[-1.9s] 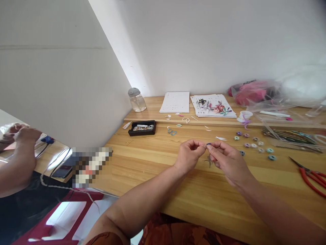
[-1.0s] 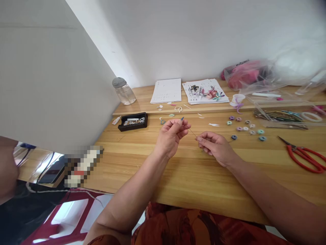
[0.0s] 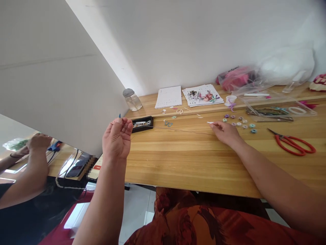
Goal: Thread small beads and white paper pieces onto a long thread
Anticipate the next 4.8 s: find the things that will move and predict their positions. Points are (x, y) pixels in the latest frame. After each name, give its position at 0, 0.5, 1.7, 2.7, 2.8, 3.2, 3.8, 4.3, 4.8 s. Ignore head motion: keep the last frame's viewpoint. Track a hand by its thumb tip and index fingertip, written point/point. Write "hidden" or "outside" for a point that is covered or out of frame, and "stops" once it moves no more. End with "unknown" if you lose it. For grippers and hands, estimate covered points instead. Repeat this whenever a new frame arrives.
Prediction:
long gray thread: (178, 131) (189, 145) (184, 140) (208, 152) (208, 152) (206, 146) (204, 143) stops
slim white paper piece: (120, 117) (169, 128) (162, 124) (185, 132) (190, 131) (194, 126) (197, 130) stops
left hand: (123, 119)/(122, 122) (171, 129)/(169, 132) (163, 125)/(161, 128) (185, 132)/(183, 136) (191, 131)/(188, 134) (195, 125)/(192, 130) (199, 129)/(197, 132) (198, 130)/(196, 135) (192, 125)/(194, 128)
right hand: (211, 126)/(210, 127) (208, 121)/(204, 117) (198, 149)/(197, 146) (222, 135)/(216, 121) (210, 133)/(203, 120) (192, 128)/(191, 124) (198, 127)/(202, 131) (199, 127)/(203, 131) (200, 126)/(205, 131)

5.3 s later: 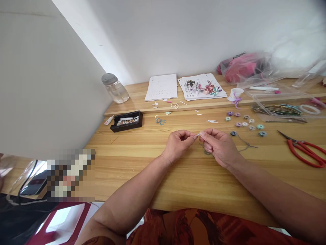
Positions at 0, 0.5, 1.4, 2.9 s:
left hand: (200, 136)/(195, 139) (193, 131)/(194, 133) (200, 137)/(197, 138) (197, 135)/(194, 138)

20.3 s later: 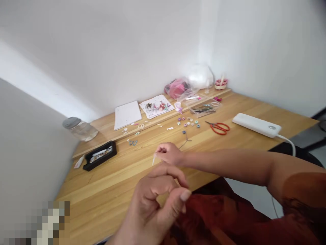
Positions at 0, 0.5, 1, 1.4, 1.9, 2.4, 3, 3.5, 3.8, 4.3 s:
long gray thread: (186, 141) (168, 161) (168, 163) (166, 159) (169, 158) (171, 157) stops
slim white paper piece: (154, 159) (155, 153) (155, 158) (158, 151) (158, 153) (159, 149) (161, 144) stops
left hand: (188, 193)/(190, 210) (141, 168)/(144, 166) (141, 150)/(142, 143) (156, 148)/(157, 145) (130, 145)/(150, 150) (143, 133)/(160, 136) (144, 136)/(156, 134) (154, 137)/(158, 134) (149, 137)/(153, 132) (146, 137)/(155, 134)
right hand: (155, 153)/(156, 155) (156, 149)/(162, 151) (155, 152)/(161, 154) (156, 149)/(161, 153) (158, 147)/(164, 149) (160, 144)/(166, 147) (161, 140)/(165, 141) (161, 142)/(165, 142) (162, 142)/(165, 142) (161, 139)/(166, 142)

